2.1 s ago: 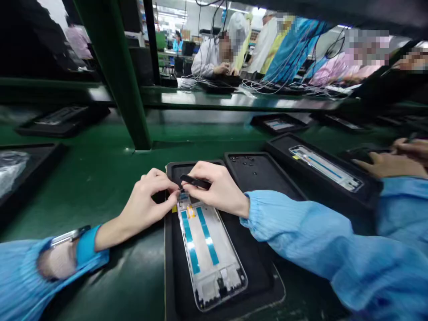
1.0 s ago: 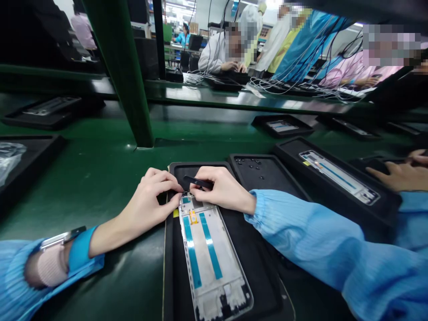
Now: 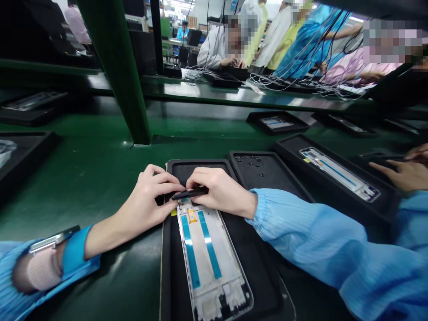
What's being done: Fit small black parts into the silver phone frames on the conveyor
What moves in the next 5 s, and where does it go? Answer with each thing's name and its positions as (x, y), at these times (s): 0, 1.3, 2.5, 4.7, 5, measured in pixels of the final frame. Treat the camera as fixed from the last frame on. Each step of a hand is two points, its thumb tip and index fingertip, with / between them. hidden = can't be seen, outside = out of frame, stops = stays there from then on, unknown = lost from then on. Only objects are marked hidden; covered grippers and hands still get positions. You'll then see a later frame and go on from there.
black tweezers: (189, 193) (208, 165) (197, 171) hidden hidden
worn black tray with phone frame: (219, 248) (219, 248) (219, 248) (204, 121) (202, 108)
black tray with phone frame: (278, 122) (278, 122) (278, 122) (254, 118) (251, 119)
left hand: (179, 194)/(186, 192) (181, 192)/(179, 204) (181, 191)/(178, 201) (184, 151)/(184, 150) (191, 152)/(189, 141)
right hand: (192, 194)/(189, 192) (188, 178)/(195, 175) (185, 181)/(187, 184) (241, 123)/(243, 120) (232, 129)/(237, 124)

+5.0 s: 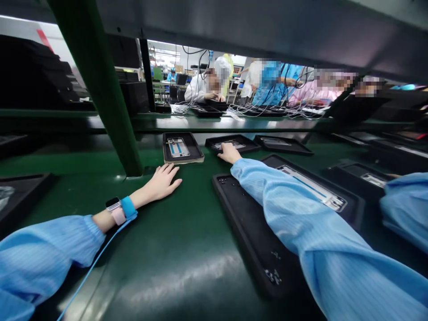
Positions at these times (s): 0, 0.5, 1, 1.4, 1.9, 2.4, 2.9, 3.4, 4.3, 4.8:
black tweezers: hidden hidden (243, 249) (252, 184) (250, 190) (206, 185) (184, 198) (183, 201) (184, 206) (178, 215)
black tray with phone frame: (232, 144) (213, 147) (173, 264) (202, 260) (205, 264) (209, 271) stops
left hand: (180, 179)/(179, 168) (172, 164)/(173, 157) (160, 193)/(161, 183) (178, 192)/(178, 184) (180, 194)/(179, 185) (173, 204)/(177, 195) (169, 215)/(170, 216) (168, 212)/(169, 215) (166, 220)/(170, 219) (165, 221)/(169, 221)
right hand: (217, 154)/(221, 150) (228, 161)/(225, 155) (236, 272)/(227, 258) (243, 192)/(242, 192) (243, 192)/(244, 194) (205, 193)/(204, 196) (175, 212)/(175, 216) (175, 209)/(176, 213) (181, 215)/(181, 218) (181, 219)/(178, 219)

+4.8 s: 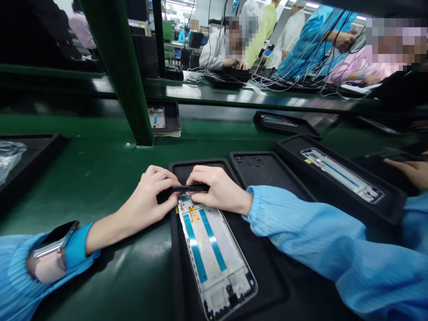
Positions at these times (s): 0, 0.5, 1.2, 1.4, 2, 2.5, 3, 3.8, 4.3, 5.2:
black tweezers: (191, 188) (185, 195) (195, 171) (197, 168) (196, 168) (196, 168) (194, 170) (211, 165) (204, 167) (207, 163)
left hand: (178, 192)/(181, 192) (179, 195)/(185, 194) (187, 197)/(183, 200) (185, 196)/(183, 198) (184, 188)/(188, 191) (181, 189)/(185, 192) stops
right hand: (194, 192)/(191, 191) (193, 194)/(189, 193) (193, 189)/(190, 188) (193, 189)/(191, 190) (195, 189)/(192, 189) (193, 188)/(192, 190) (193, 188)/(190, 189) (190, 174)/(193, 172) (186, 179)/(191, 181) (191, 172)/(196, 174)

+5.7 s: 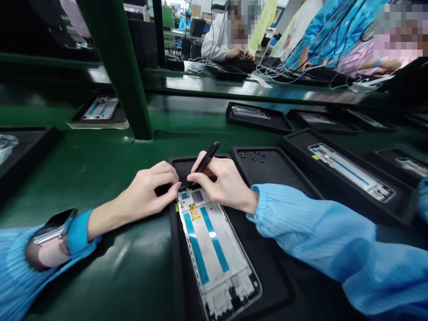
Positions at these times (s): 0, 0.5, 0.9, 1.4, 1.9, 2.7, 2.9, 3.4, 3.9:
black tweezers: (205, 161) (206, 160) (243, 103) (228, 105) (222, 107) outside (250, 314) (252, 316) (243, 320)
black tray with phone frame: (227, 243) (227, 243) (211, 177) (196, 115) (188, 102) stops
black foam tray: (257, 117) (257, 117) (257, 117) (248, 113) (244, 112) (189, 234) (187, 227) (185, 227) (185, 237)
silver phone frame with blue strips: (251, 112) (251, 112) (251, 112) (251, 112) (251, 112) (251, 112) (132, 219) (82, 194) (212, 215)
right hand: (188, 174)/(192, 178) (189, 172)/(193, 175) (225, 109)/(226, 127) (226, 115)/(228, 114) (221, 119)/(224, 115) (249, 320)/(251, 312) (240, 304)/(238, 286) (234, 305)/(228, 287) (237, 313)/(224, 288)

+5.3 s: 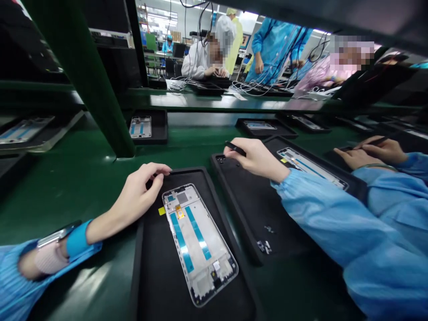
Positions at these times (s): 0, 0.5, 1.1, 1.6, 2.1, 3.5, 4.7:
black tweezers: (235, 148) (175, 182) (185, 170) (186, 173) (180, 184) (178, 181) (188, 164)
left hand: (164, 176)/(170, 174) (171, 192)/(174, 189) (170, 184)/(172, 188) (169, 183)/(172, 186) (161, 189)/(165, 185) (168, 195)/(172, 199) (164, 191)/(167, 197)
right hand: (227, 153)/(226, 157) (181, 185)/(179, 187) (172, 177)/(174, 182) (176, 178)/(174, 181) (179, 187)/(176, 186) (177, 188)/(175, 188) (173, 174)/(179, 173)

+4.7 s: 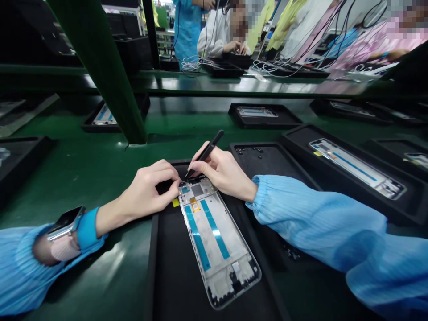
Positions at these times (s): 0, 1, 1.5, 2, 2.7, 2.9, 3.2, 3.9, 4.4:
black tweezers: (205, 153) (203, 152) (196, 161) (222, 128) (220, 113) (217, 113) (242, 105) (285, 231) (272, 146)
black foam tray: (214, 244) (214, 244) (214, 244) (202, 208) (172, 104) stops
silver phone frame with blue strips: (217, 241) (217, 241) (217, 241) (207, 204) (179, 102) stops
black tray with phone frame: (263, 115) (263, 115) (263, 115) (263, 115) (246, 114) (245, 114) (226, 101) (194, 239) (205, 240)
left hand: (178, 182)/(180, 188) (179, 180)/(182, 184) (178, 179)/(181, 184) (183, 284)/(183, 300) (179, 145)/(174, 130) (179, 144)/(172, 132) (175, 137)/(175, 131) (172, 165)/(174, 154) (177, 169)/(179, 161)
right hand: (188, 164)/(194, 164) (189, 162)/(195, 164) (183, 173)/(187, 173) (209, 125)/(213, 144) (216, 123)/(224, 118) (216, 125)/(223, 119) (236, 120)/(239, 117) (271, 239)/(264, 234) (262, 153)/(260, 154)

